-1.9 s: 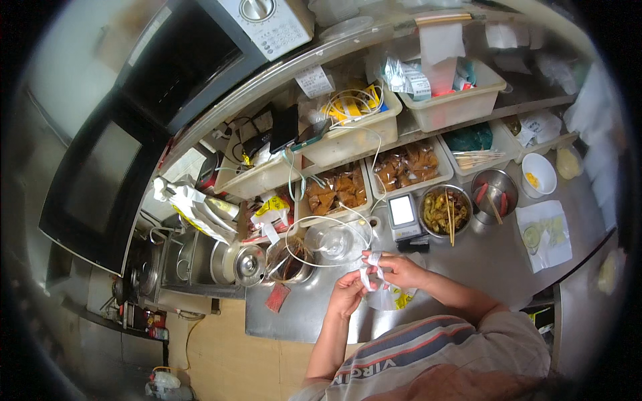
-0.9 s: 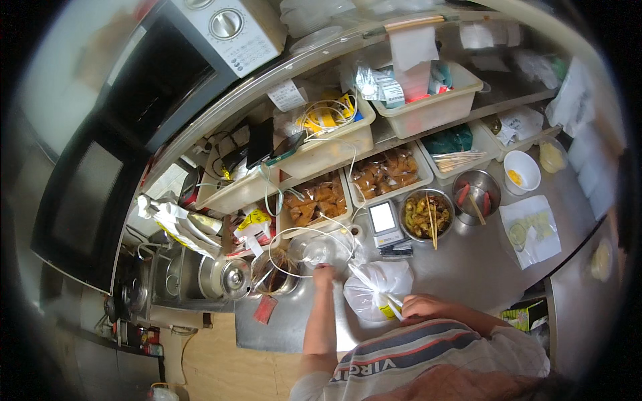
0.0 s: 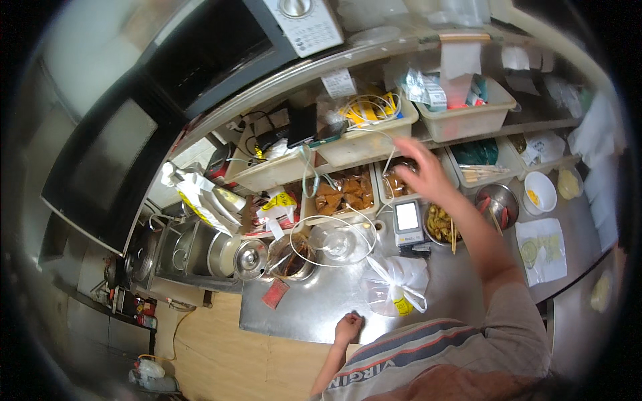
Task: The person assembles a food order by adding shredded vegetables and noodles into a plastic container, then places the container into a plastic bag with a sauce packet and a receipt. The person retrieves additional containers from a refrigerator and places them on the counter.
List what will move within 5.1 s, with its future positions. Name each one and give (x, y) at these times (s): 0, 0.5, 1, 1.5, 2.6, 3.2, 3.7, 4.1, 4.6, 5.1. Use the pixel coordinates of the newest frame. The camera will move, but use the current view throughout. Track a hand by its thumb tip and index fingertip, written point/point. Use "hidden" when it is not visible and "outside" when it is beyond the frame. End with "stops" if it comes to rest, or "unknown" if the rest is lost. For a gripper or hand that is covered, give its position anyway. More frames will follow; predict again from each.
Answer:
printed paper receipt: (338, 82) (364, 107) (397, 231) (430, 227) (475, 83) (477, 88) (475, 89) (485, 141) (470, 201) (466, 209)
red sticker strip: hidden hidden hidden hidden hidden hidden hidden hidden (469, 164) (450, 168)
left hand: (359, 318)/(356, 320) (362, 316)/(359, 317) (359, 316)/(356, 317) (359, 318)/(354, 319) (360, 257)/(358, 260) (436, 53)/(437, 41) (457, 39)/(458, 35) (471, 87)/(475, 80) (456, 161)/(468, 150) (446, 179)/(459, 169)
right hand: (399, 169)/(397, 142) (371, 130)/(366, 121) (406, 235)/(403, 230) (439, 224)/(428, 218) (475, 81)/(471, 81) (476, 89)/(472, 87) (474, 91)/(471, 88) (484, 145)/(479, 133) (470, 202)/(461, 181) (467, 211)/(454, 186)

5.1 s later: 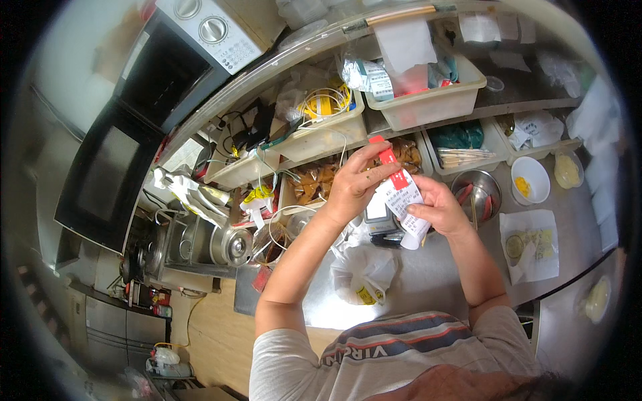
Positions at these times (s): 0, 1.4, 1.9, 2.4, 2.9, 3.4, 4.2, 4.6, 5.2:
printed paper receipt: (406, 209) (356, 266) (337, 287) (336, 296) (321, 300) (315, 291) (317, 306) (319, 307) (324, 305)
red sticker strip: (390, 163) (374, 238) (357, 264) (359, 277) (350, 277) stops
left hand: (387, 176)/(398, 165) (350, 261)/(348, 269) (352, 281)/(350, 274) (346, 280)/(347, 277) (346, 272)/(344, 269) (343, 275)/(340, 266) (350, 322)/(352, 312) (349, 323)/(342, 303) (348, 323)/(346, 321)
right hand: (410, 209)/(398, 182) (390, 248)/(384, 246) (373, 269)/(369, 273) (366, 276)/(363, 281) (350, 282)/(348, 287) (371, 285)/(376, 284) (349, 297)/(347, 299) (351, 293)/(352, 301) (353, 291)/(352, 298)

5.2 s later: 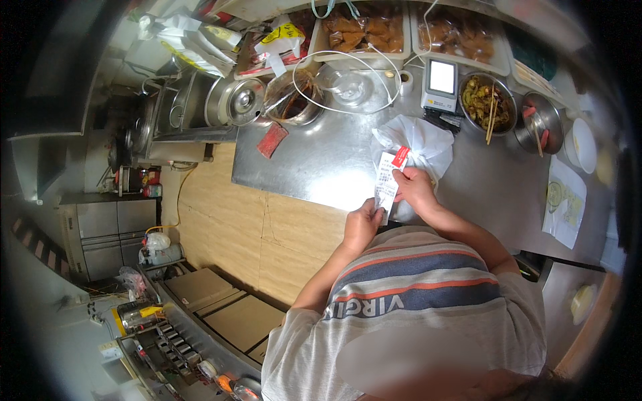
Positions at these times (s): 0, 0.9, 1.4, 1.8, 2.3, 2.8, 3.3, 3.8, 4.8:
white plastic takeout bag with yellow logo: (417, 150) (418, 153) (418, 154) (415, 156) (405, 150) (401, 149) stops
left hand: (382, 211)/(378, 208) (347, 172)/(348, 175) (381, 135)/(384, 123) (395, 133)/(394, 121) (377, 172)/(379, 165) (379, 202)/(392, 186) stops
right hand: (394, 172)/(390, 180) (437, 183)/(443, 177) (436, 183)/(439, 181) (414, 150)/(415, 141) (407, 135)/(411, 130) (404, 133)/(406, 129) (404, 136)/(407, 131) stops

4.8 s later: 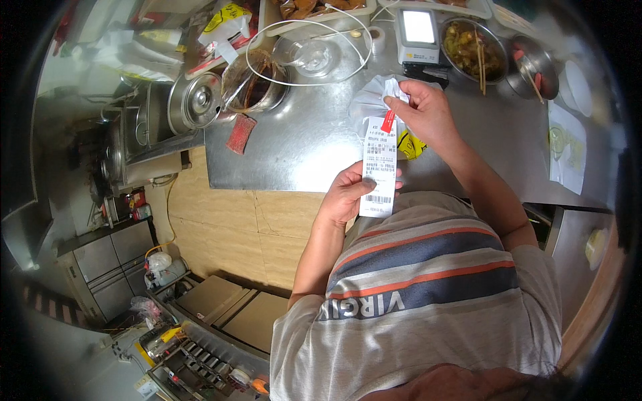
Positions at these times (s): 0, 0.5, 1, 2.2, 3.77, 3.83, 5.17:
white plastic takeout bag with yellow logo: (386, 114) (386, 115) (386, 115) (388, 114) (450, 136) (465, 145) (525, 363)
printed paper receipt: (379, 166) (379, 168) (378, 167) (381, 165) hidden hidden (523, 379)
red sticker strip: (388, 121) (388, 122) (388, 122) (392, 122) hidden hidden (523, 387)
left hand: (376, 187)/(388, 161) (376, 188)/(388, 163) (376, 190)/(388, 163) (377, 191)/(390, 167) (341, 137)/(350, 131) (352, 133)/(361, 128) (535, 278)/(533, 276)
right hand: (388, 102)/(390, 97) (388, 103)/(390, 97) (389, 103)/(392, 97) (397, 94)/(396, 81) (472, 150)/(481, 139) (488, 169)/(497, 158) (530, 388)/(531, 387)

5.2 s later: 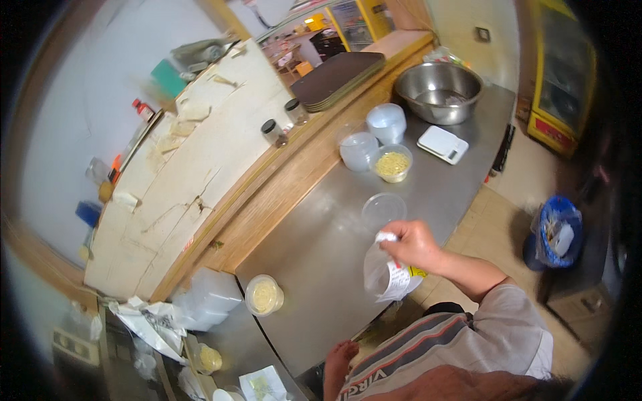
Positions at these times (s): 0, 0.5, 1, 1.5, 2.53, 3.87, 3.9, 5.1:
white plastic takeout bag with yellow logo: (391, 271) (391, 136) (348, 63) (347, 59) (347, 59) hidden hidden hidden
printed paper receipt: (395, 284) (390, 137) (336, 66) (327, 54) (327, 54) hidden hidden hidden
red sticker strip: (397, 263) (377, 161) (354, 85) (336, 40) hidden hidden hidden hidden
left hand: (350, 347)/(353, 345) (362, 318)/(367, 317) (386, 306)/(388, 308) (383, 297)/(385, 299) (537, 191)/(534, 198) (567, 71)/(560, 67) (566, 68)/(560, 65) (563, 52)/(562, 51)
right hand: (383, 245)/(382, 241) (372, 54)/(372, 56) (324, 26)/(327, 23) (431, 95)/(431, 96) (533, 323)/(532, 325) (583, 216)/(584, 219) (585, 213)/(585, 216) (584, 210)/(585, 214)

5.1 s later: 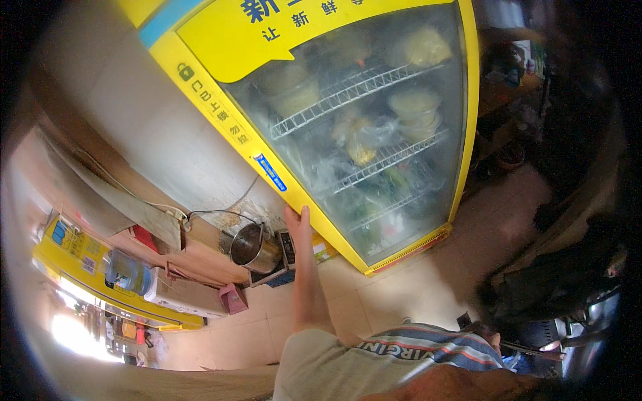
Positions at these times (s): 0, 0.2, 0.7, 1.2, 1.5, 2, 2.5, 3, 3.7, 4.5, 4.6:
yellow-framed glass refrigerator door: (351, 125) (347, 129) (420, 110) (543, 148) (549, 163) (557, 161) (563, 173) (561, 172) (556, 168) (550, 166) (556, 172)
stack of round lidded noodle containers: (416, 113) (416, 113) (416, 113) (416, 113) (416, 113) (416, 113) (418, 109) (417, 109) (405, 106) (401, 106) (412, 108)
left hand: (303, 207)/(298, 202) (292, 241)/(299, 235) (415, 287)/(426, 269) (480, 320)/(494, 276) (475, 237)/(477, 223) (414, 123)/(411, 125) (393, 107)/(389, 115) (406, 126)/(405, 129) (402, 125)/(402, 126) (394, 129)/(397, 128) (398, 132)/(401, 131)
right hand: (481, 338)/(483, 333) (483, 333)/(486, 328) (500, 290)/(497, 289) (519, 341)/(548, 305) (528, 326)/(560, 314) (527, 334)/(559, 322) (543, 337)/(563, 324) (552, 332)/(571, 319) (554, 332)/(571, 324) (564, 319)/(580, 309) (563, 320)/(580, 310)

